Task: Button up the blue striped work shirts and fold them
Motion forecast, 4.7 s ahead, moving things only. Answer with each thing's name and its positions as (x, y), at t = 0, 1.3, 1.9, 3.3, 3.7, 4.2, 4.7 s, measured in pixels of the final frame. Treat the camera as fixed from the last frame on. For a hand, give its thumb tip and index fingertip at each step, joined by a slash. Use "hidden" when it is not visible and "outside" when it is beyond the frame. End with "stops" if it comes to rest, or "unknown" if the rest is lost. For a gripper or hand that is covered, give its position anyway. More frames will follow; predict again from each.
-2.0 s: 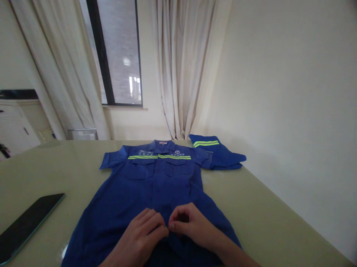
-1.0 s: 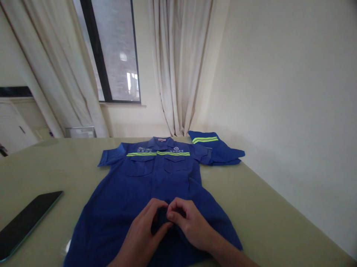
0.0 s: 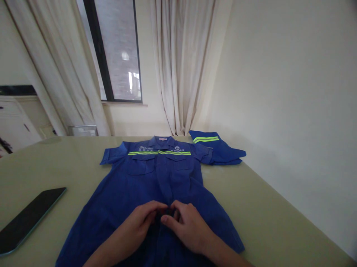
blue work shirt with reflective stripes: (160, 188) (159, 187) (159, 187) (159, 176) (161, 181) (162, 177) (164, 179)
left hand: (155, 213)/(164, 211) (165, 211)/(170, 207) (160, 209)/(169, 203) (154, 182)/(160, 180) (154, 190)/(159, 193) (164, 190)/(170, 185) (161, 189)/(165, 190)
right hand: (162, 219)/(168, 219) (174, 215)/(173, 216) (168, 204)/(167, 216) (167, 189)/(162, 187) (161, 187)/(164, 187) (172, 187)/(170, 186) (164, 187)/(166, 189)

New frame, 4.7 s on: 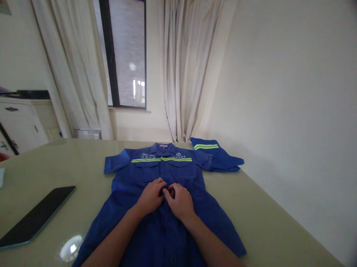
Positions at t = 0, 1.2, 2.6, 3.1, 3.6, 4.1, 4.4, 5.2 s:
blue work shirt with reflective stripes: (166, 182) (166, 185) (164, 187) (162, 193) (161, 196) (165, 195) stops
left hand: (162, 193)/(166, 193) (163, 188)/(167, 189) (159, 189)/(163, 180) (156, 187)/(157, 182) (157, 180)/(161, 180) (162, 180)/(165, 179) (162, 178)/(165, 180) (165, 177)/(167, 176)
right hand: (165, 190)/(167, 192) (170, 190)/(167, 190) (167, 186)/(167, 193) (169, 177)/(165, 179) (160, 184)/(164, 180) (170, 179)/(167, 176) (168, 180)/(164, 179) (166, 180)/(166, 181)

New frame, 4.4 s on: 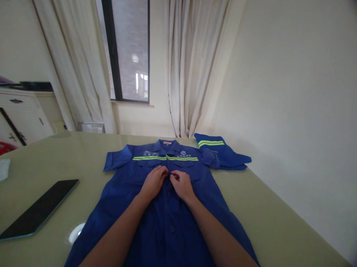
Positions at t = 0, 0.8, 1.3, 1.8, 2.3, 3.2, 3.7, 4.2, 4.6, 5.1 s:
blue work shirt with reflective stripes: (168, 191) (168, 192) (168, 191) (167, 195) (169, 200) (171, 201) stops
left hand: (165, 174)/(169, 176) (168, 173)/(170, 172) (168, 176)/(172, 174) (163, 181)/(167, 173) (168, 175)/(169, 172) (172, 169)/(174, 171) (172, 169)/(174, 170) (172, 170)/(171, 171) (173, 168)/(169, 171) (172, 170)/(174, 170)
right hand: (171, 176)/(167, 175) (169, 176)/(169, 177) (171, 172)/(171, 176) (168, 175)/(169, 179) (176, 170)/(175, 173) (174, 172)/(173, 172) (174, 171)/(174, 171) (174, 172)/(174, 173) (173, 171)/(174, 172) (176, 167)/(175, 171)

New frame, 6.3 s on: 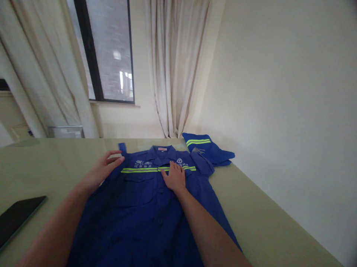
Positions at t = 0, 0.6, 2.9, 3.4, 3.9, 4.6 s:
blue work shirt with reflective stripes: (159, 203) (157, 203) (159, 221) (157, 190) (152, 193) (156, 214)
left hand: (120, 156)/(120, 153) (137, 174)/(133, 165) (92, 265)/(110, 232) (95, 179)/(90, 167) (92, 218)/(90, 196) (98, 185)/(98, 188)
right hand: (163, 170)/(170, 161) (191, 159)/(196, 156) unknown

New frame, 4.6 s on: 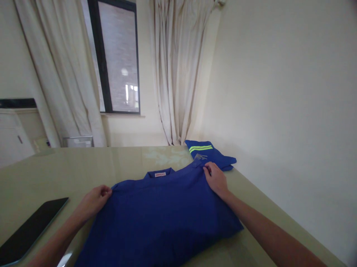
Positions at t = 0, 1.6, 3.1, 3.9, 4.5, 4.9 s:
blue work shirt with reflective stripes: (163, 217) (192, 201) (192, 228) (190, 223) (215, 155) (212, 157)
left hand: (110, 189)/(110, 192) (182, 238)/(196, 207) (171, 218)/(169, 205) (160, 228)/(172, 203) (170, 224)/(175, 209) (166, 214)/(170, 204)
right hand: (205, 167)/(204, 168) (206, 175)/(198, 181) outside (194, 204)/(188, 201) (193, 163)/(191, 157) (170, 193)/(167, 185)

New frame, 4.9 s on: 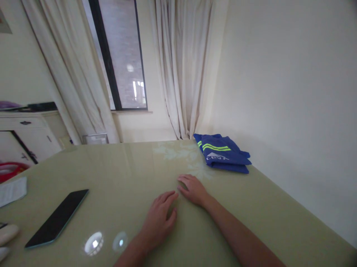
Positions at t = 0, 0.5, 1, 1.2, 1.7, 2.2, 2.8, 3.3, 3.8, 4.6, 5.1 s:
blue work shirt with reflective stripes: (222, 152) (222, 152) (222, 149) (222, 151) (224, 150) (208, 164) (176, 193) (177, 196) (155, 192) (165, 190) (168, 191)
left hand: (175, 207)/(179, 197) (177, 192)/(179, 194) (178, 195)/(181, 188) (179, 195)/(181, 188) (178, 195)/(181, 188) (147, 171)/(158, 171) (164, 189)/(169, 185) (158, 179)/(162, 179) (95, 178)/(90, 169) (129, 174)/(125, 176) (130, 172)/(126, 174)
right hand: (178, 187)/(176, 179) (179, 187)/(176, 180) (207, 167)/(209, 157) (221, 169)/(227, 159) (223, 165)/(220, 160) unknown

